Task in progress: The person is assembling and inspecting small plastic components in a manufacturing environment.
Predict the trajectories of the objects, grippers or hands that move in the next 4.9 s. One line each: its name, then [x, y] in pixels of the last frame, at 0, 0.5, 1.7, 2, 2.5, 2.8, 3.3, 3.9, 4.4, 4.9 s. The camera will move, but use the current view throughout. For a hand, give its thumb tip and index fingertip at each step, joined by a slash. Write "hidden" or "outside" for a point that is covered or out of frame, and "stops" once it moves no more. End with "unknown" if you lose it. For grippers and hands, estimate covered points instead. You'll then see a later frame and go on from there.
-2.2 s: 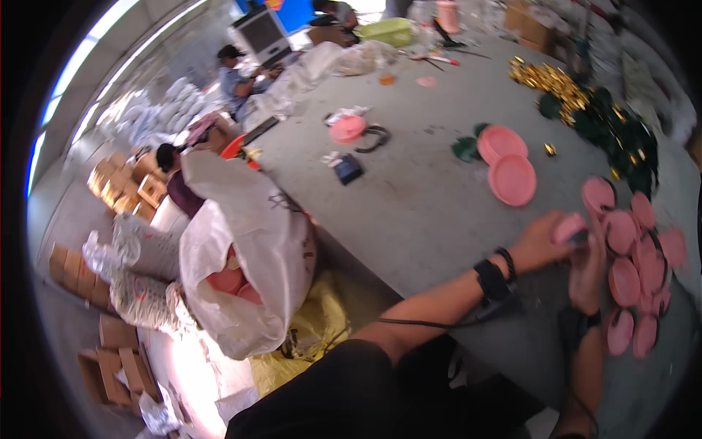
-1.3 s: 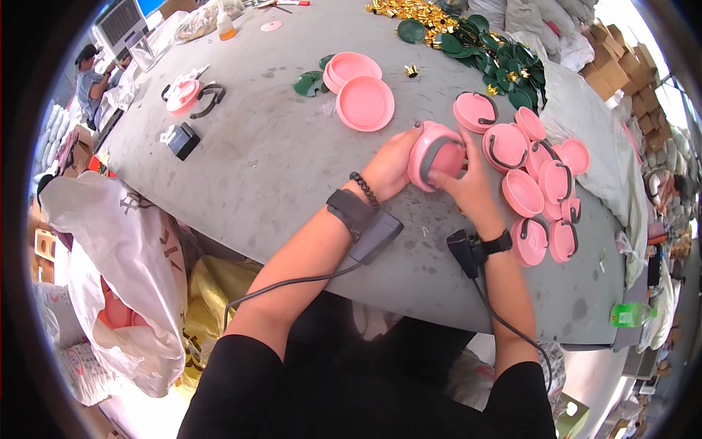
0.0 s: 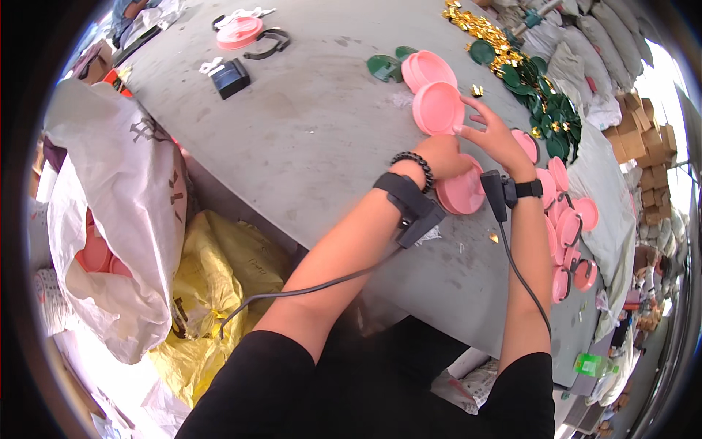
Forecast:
pink plastic lid: [461, 185] [466, 186] [408, 138] [410, 130] [398, 116] [400, 129] [393, 135] [400, 140] [404, 140] [407, 144]
pink plastic lid: [438, 110] [483, 120] [490, 121] stops
pink plastic lid: [431, 71] [431, 71] [489, 164] [492, 183] [455, 143] [463, 148] [466, 156] [457, 149] stops
pink plastic lid: [416, 75] [416, 75] [479, 184] [490, 210] stops
pink plastic lid: [524, 146] [524, 146] [524, 146] [524, 146] [524, 146] [524, 146] [524, 146] [527, 144] [500, 173] [500, 173]
curved grey handle: hidden hidden hidden hidden hidden hidden hidden hidden [514, 160] [467, 140]
left hand: [471, 168]/[453, 163] [469, 166]/[456, 163] [404, 117]/[396, 118] [408, 110]/[400, 102] [391, 98]/[384, 92] [409, 134]/[403, 99] [399, 123]/[400, 112] [403, 128]/[404, 115] [406, 124]/[407, 115] [410, 127]/[413, 116]
right hand: [460, 126]/[463, 103] [501, 137]/[494, 130] [521, 176]/[506, 169] [513, 188]/[527, 175] [442, 164]/[465, 133] [434, 165]/[471, 125] [438, 180]/[478, 138] [516, 152]/[537, 133] [518, 165]/[519, 161] [463, 154]/[469, 152]

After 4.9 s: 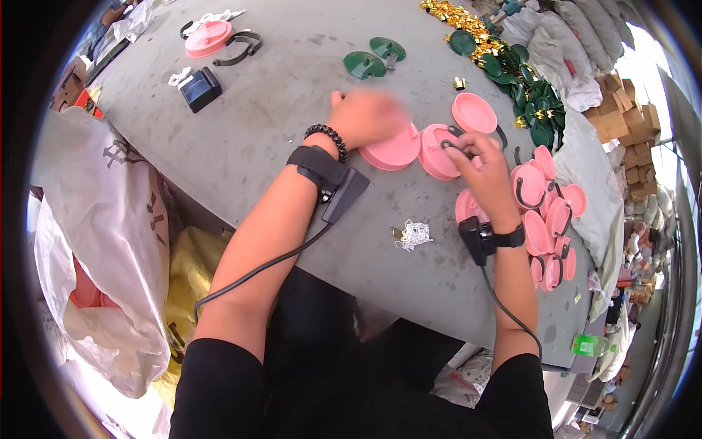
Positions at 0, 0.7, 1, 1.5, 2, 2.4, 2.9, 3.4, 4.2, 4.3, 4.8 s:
pink plastic lid: [391, 144] [386, 150] [389, 149] [392, 150] [392, 149] [393, 151] [397, 157] [404, 163] stops
curved grey handle: [454, 137] [385, 160] [384, 158] [389, 157] [387, 157] [392, 157] [409, 175] [417, 182] stops
left hand: [393, 126]/[395, 113] [394, 123]/[389, 131] [394, 127]/[391, 134] [394, 128]/[390, 135] [394, 129]/[390, 135] [394, 128]/[391, 133] [374, 162]/[384, 150] [377, 172]/[384, 162] [380, 176]/[381, 161] stops
right hand: [451, 152]/[456, 150] [371, 160]/[386, 162] [376, 153]/[391, 153] [376, 156]/[388, 154] [375, 155]/[387, 155] [379, 153]/[386, 158] [419, 148]/[431, 142] [432, 148]/[440, 146] [431, 154]/[424, 136] [433, 153]/[428, 132] [436, 153]/[424, 124]

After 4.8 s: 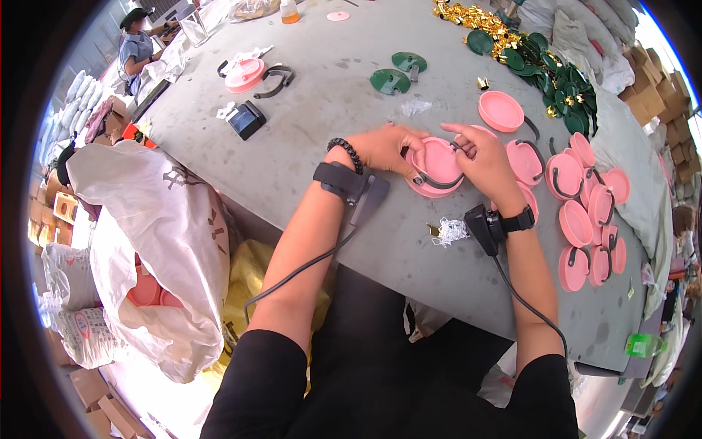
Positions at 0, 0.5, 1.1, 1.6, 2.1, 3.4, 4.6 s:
pink plastic lid: [434, 167] [431, 163] [440, 139] [435, 137] [431, 127] [596, 189] [590, 198]
curved grey handle: [448, 185] [444, 184] [442, 166] [441, 157] [440, 146] [609, 177] [603, 190]
curved grey handle: [533, 127] [533, 127] [533, 127] [533, 127] [533, 127] [533, 127] [489, 131]
left hand: [414, 183]/[414, 171] [416, 178]/[418, 166] [429, 140]/[431, 107] [415, 131]/[425, 108] [399, 108]/[410, 102] [429, 109]/[440, 116] [449, 172]/[461, 130]
right hand: [464, 153]/[448, 127] [449, 155]/[469, 150] [450, 131]/[464, 139] [436, 136]/[451, 144] [423, 151]/[444, 139] [621, 163]/[621, 165] [478, 150]/[478, 141]

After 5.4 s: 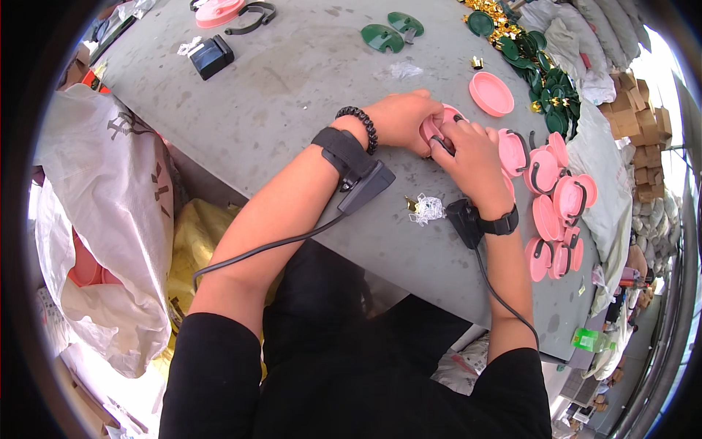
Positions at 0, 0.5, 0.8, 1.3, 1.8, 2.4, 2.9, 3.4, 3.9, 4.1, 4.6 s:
pink plastic lid: [443, 128] [443, 131] [442, 131] [444, 141] [443, 143] [444, 142] [448, 145] [423, 153] [411, 139] [517, 138] [552, 167]
curved grey handle: [446, 143] [444, 147] [446, 150] [458, 162] [461, 163] [463, 163] [465, 159] [440, 120] [411, 121] [526, 122] [567, 156]
left hand: [425, 150]/[434, 124] [423, 154]/[428, 133] [422, 150]/[428, 134] [430, 150]/[428, 139] [433, 155]/[428, 145] [433, 154]/[428, 142] [441, 168]/[426, 144] [438, 125]/[443, 121] [416, 105]/[427, 96] [410, 95]/[415, 90] [461, 192]/[476, 160]
right hand: [438, 144]/[448, 143] [435, 151]/[444, 151] [434, 154]/[445, 153] [468, 135]/[479, 128] [469, 128]/[471, 130] [465, 129]/[461, 120] [479, 135]/[465, 133] [448, 148]/[450, 126] [407, 167]/[446, 117] [513, 155]/[534, 132] [505, 160]/[512, 140]

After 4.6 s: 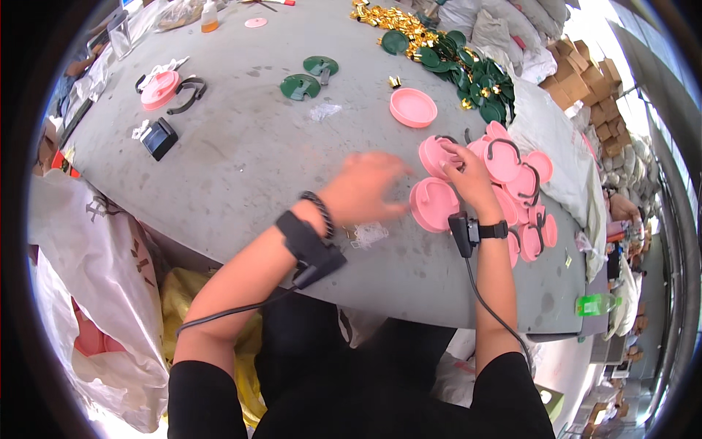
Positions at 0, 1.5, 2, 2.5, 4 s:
pink plastic lid: [412, 108] [377, 160] [384, 164] [391, 161] [402, 153]
curved grey handle: [467, 135] [467, 135] [458, 122] [447, 106] [391, 160]
left hand: [400, 208]/[407, 175] [384, 152]/[370, 146] [388, 159]/[379, 150] [389, 171]/[386, 149] [378, 175]/[382, 147]
right hand: [441, 165]/[445, 144] [483, 184]/[483, 179] [472, 133]/[477, 130] [468, 124]/[467, 115] [387, 167]/[390, 159]

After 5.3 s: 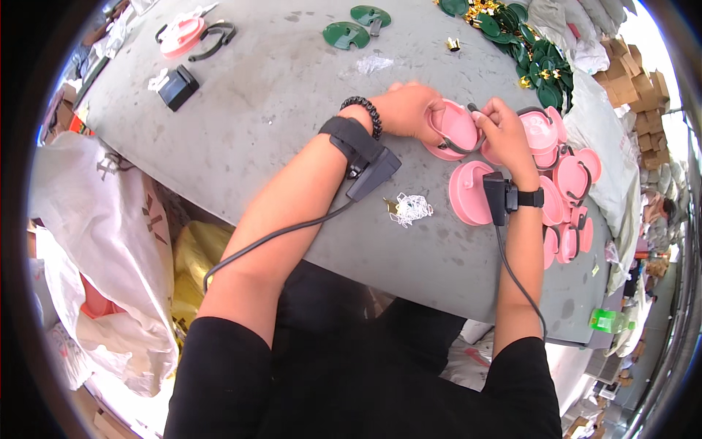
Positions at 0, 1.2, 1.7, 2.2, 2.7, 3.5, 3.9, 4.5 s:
pink plastic lid: [452, 132] [477, 125] [437, 134] [429, 134] [435, 132] [439, 131] [439, 126] [534, 122]
curved grey handle: [469, 150] hidden [445, 102] [434, 99] [446, 101] [444, 100] [448, 95] [534, 93]
left hand: [432, 144]/[425, 129] [458, 147]/[445, 128] [437, 116]/[436, 116] [418, 96]/[414, 112] [428, 96]/[423, 105] [430, 111]/[426, 98] [430, 107]/[431, 102] [427, 106]/[428, 84]
right hand: [474, 117]/[482, 120] [468, 112]/[454, 109] [457, 134]/[452, 110] [447, 137]/[446, 116] [455, 130]/[450, 108] [456, 126]/[454, 107] [456, 118]/[455, 107] [560, 115]/[551, 110]

